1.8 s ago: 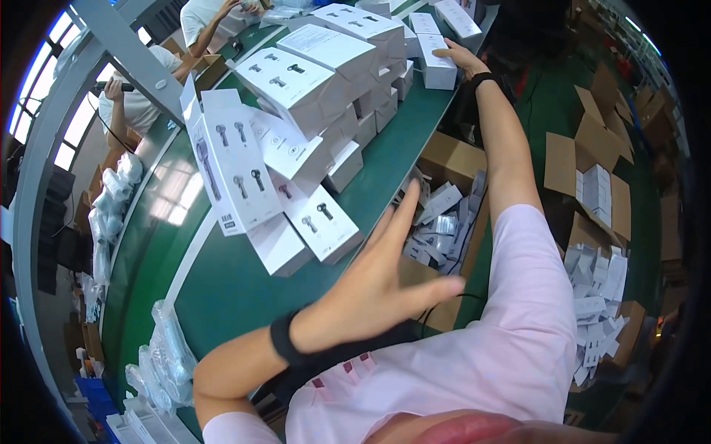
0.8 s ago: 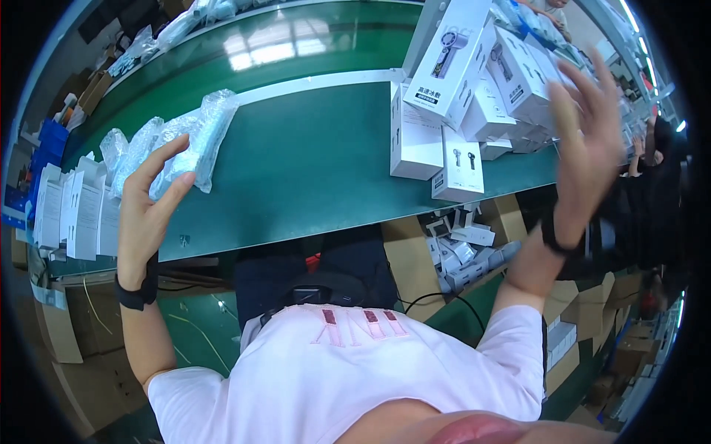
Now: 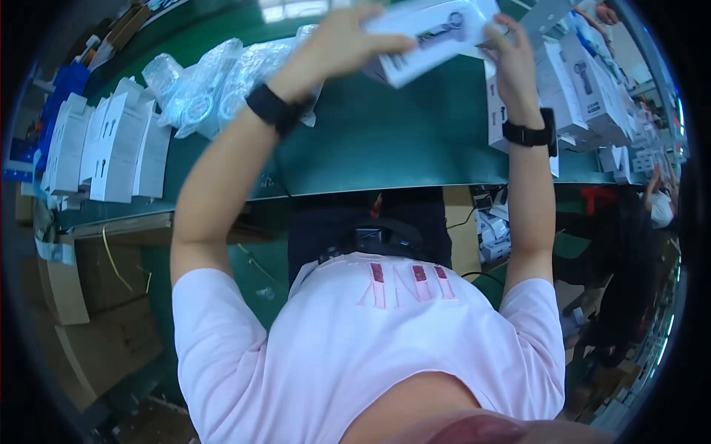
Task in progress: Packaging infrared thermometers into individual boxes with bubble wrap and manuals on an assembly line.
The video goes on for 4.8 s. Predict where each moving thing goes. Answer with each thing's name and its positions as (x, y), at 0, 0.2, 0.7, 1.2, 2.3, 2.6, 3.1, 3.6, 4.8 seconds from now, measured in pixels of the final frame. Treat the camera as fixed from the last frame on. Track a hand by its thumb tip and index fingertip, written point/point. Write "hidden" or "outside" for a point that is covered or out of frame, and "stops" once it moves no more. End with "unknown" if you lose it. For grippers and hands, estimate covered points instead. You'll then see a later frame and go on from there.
white product box: (428, 40) (399, 43) (298, 81) (174, 165) (384, 97) (384, 97) (357, 101) (375, 148) (360, 112)
bubble-wrapped thermometer: (308, 72) (308, 72) (308, 72) (351, 63) (399, 170) (463, 213) (446, 171) (388, 68) (360, 88)
small clear accessory bag: hidden hidden (383, 80) (383, 80) hidden hidden hidden hidden (467, 36)
left hand: (411, 48)/(389, 13) (421, 22)/outside outside (242, 203)/(225, 170) (408, 257)/(413, 154) (420, 266)/(437, 195) (372, 58)/(385, 52) (347, 92)/(331, 110) (292, 84)/(317, 74)
right hand: (488, 26)/(491, 16) (450, 64)/(459, 52) (372, 48)/(384, 46) (338, 14)/outside (450, 243)/(459, 264) (426, 268)/(464, 160) unknown

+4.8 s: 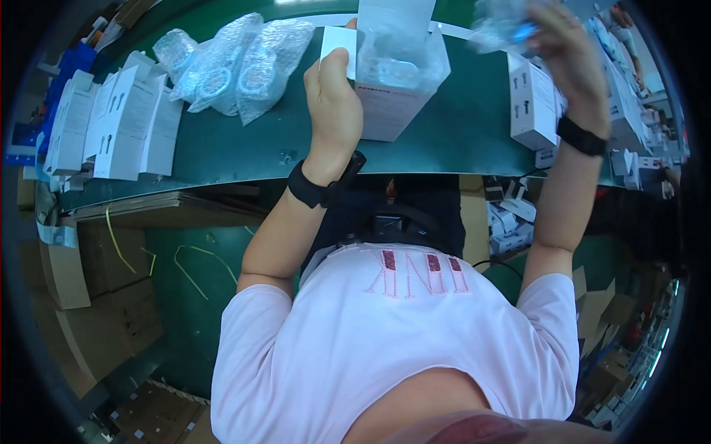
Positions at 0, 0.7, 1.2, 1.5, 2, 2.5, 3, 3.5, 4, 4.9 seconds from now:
white product box: (396, 89) (407, 98) (398, 97) (413, 86) (407, 92) (404, 93) (401, 90) (418, 89) (585, 142) (638, 163)
bubble-wrapped thermometer: (396, 64) (411, 68) (422, 70) (430, 72) hidden hidden hidden hidden hidden hidden
bubble-wrapped thermometer: hidden hidden (506, 7) (506, 7) (506, 7) (506, 7) (506, 7) (506, 7) (506, 7) (546, 2)
small clear accessory bag: (502, 27) (420, 63) (405, 75) hidden hidden hidden hidden hidden hidden hidden
left hand: (324, 55)/(349, 49) (375, 59)/(371, 34) (401, 79)/(378, 33) (399, 101)/(388, 46) (395, 105)/(376, 32) (393, 104)/(391, 41) (389, 103)/(388, 42) (360, 103)/(374, 50) outside outside
right hand: (512, 15)/(504, 4) (419, 32)/(419, 30) (428, 89)/(409, 68) (446, 56)/(426, 20) (421, 91)/(400, 66) (430, 91)/(404, 70) (427, 94)/(399, 74) (395, 117)/(373, 86) (513, 163)/(566, 97) (625, 152)/(637, 160)

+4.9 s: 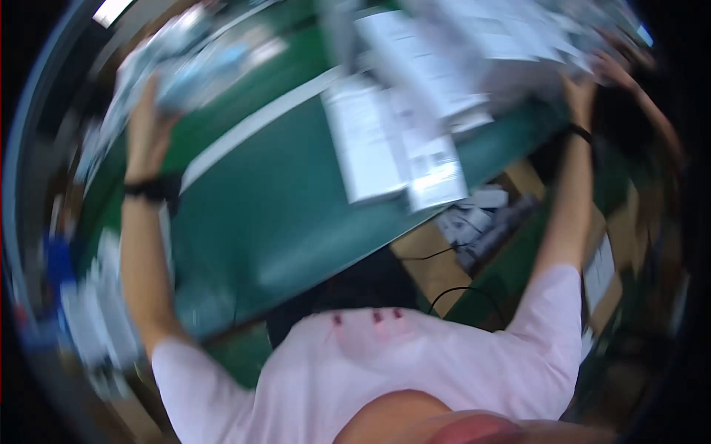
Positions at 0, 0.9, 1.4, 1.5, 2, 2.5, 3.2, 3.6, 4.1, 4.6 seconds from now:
white product box: (363, 139) (363, 139) (363, 139) (363, 139) (307, 128) (218, 191) (172, 206) (139, 242) (187, 276) (221, 293)
bubble-wrapped thermometer: (202, 78) (223, 278) (445, 224) (425, 235) (347, 271) (357, 275) (294, 301) (250, 296) (219, 200) (162, 305)
small clear accessory bag: hidden hidden hidden hidden hidden hidden hidden (228, 192) (239, 247) (241, 201)
left hand: (154, 81)/(163, 80) (175, 316)/(172, 273) (265, 179)/(273, 164) (292, 124)/(290, 131) (297, 73)/(310, 89) (243, 182)/(252, 145) (211, 188)/(206, 145) (187, 197)/(167, 155) (157, 239)/(169, 192) (175, 253)/(212, 231)
right hand: (554, 64)/(573, 61) (253, 320)/(236, 305) (431, 214)/(430, 136) (403, 218)/(407, 162) (342, 262)/(321, 228) (342, 242)/(326, 222) (283, 212)/(264, 183) (241, 206)/(241, 164) (99, 251)/(89, 155) (143, 279)/(135, 246)

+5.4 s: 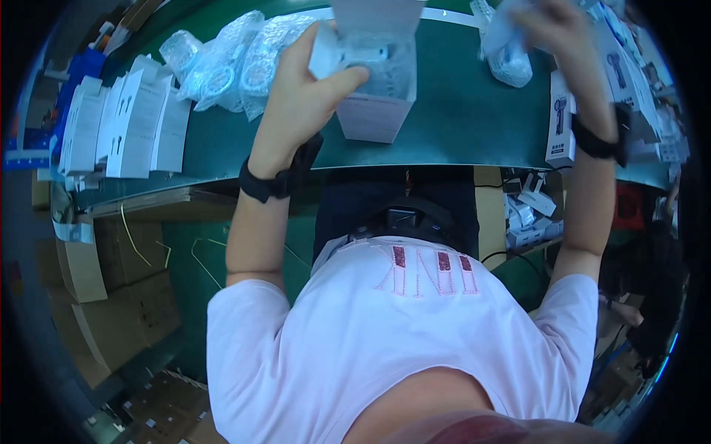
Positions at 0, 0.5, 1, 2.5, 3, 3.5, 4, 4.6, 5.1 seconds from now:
white product box: (375, 87) (374, 111) (354, 119) (399, 89) (415, 76) (652, 217) (634, 144) hidden hidden
bubble-wrapped thermometer: (507, 55) (507, 55) (507, 55) (507, 55) (507, 55) (507, 55) (467, 38) (489, 114) (483, 144)
small clear accessory bag: (505, 24) (402, 55) (373, 58) hidden hidden hidden hidden hidden hidden
left hand: (357, 73)/(342, 36) (368, 54)/(370, 37) (325, 39)/(366, 32) (383, 109)/(369, 32) (372, 102)/(376, 44) (520, 11)/outside (468, 36)/(452, 34) (478, 168)/(478, 125) (461, 186)/(474, 143)
right hand: (493, 37)/(483, 20) (413, 26)/(401, 13) (398, 84)/(378, 73) (429, 96)/(392, 73) (405, 116)/(388, 55) (664, 220)/(672, 231) (637, 132)/(657, 161) (547, 161)/(570, 139) (536, 138)/(535, 57)

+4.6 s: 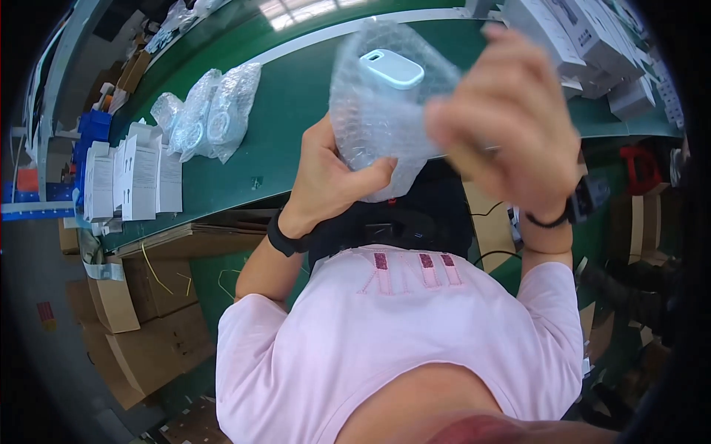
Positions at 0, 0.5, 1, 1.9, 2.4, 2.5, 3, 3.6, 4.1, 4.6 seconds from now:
white product box: (537, 93) (537, 93) (498, 85) (392, 33) (364, 83) (367, 96) (353, 121) (347, 123) (288, 118) (287, 124)
bubble-wrapped thermometer: (383, 109) (390, 138) (535, 168) (476, 159) (565, 40) (478, 18) (356, 28) (294, 92) (284, 112) (259, 109)
small clear accessory bag: hidden hidden hidden hidden (419, 40) (419, 40) (419, 40) (419, 40) (419, 40) outside
left hand: (393, 165)/(388, 122) (378, 187)/(390, 141) (499, 34)/(484, 50) (385, 45)/(413, 10) (340, 9)/(375, 16) (342, 27)/(374, 32) (320, 91)/(314, 62) (291, 75)/(327, 54) (263, 106)/(255, 81) (268, 89)/(246, 37)
right hand: (436, 137)/(436, 101) (397, 117)/(399, 31) (517, 106)/(512, 96) (439, 83)/(426, 67) unknown

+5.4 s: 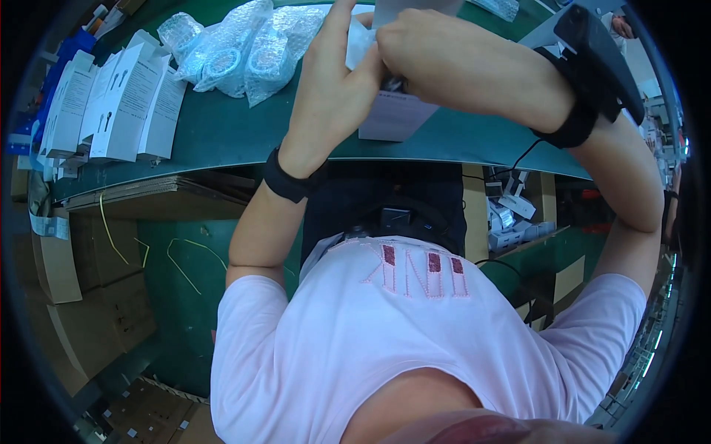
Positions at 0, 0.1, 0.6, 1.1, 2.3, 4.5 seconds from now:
white product box: (394, 102) (399, 104) (412, 89) (408, 91) (405, 98) hidden
left hand: (396, 53)/outside (396, 53)/outside (388, 115)/(393, 58) (389, 117)/(377, 43) (387, 118)/(379, 57) (457, 57)/(440, 30)
right hand: (422, 84)/(430, 70) (439, 98)/(439, 86) (458, 75)/(440, 13) (425, 107)/(407, 75) (414, 103)/(392, 86) (654, 179)/(657, 169)

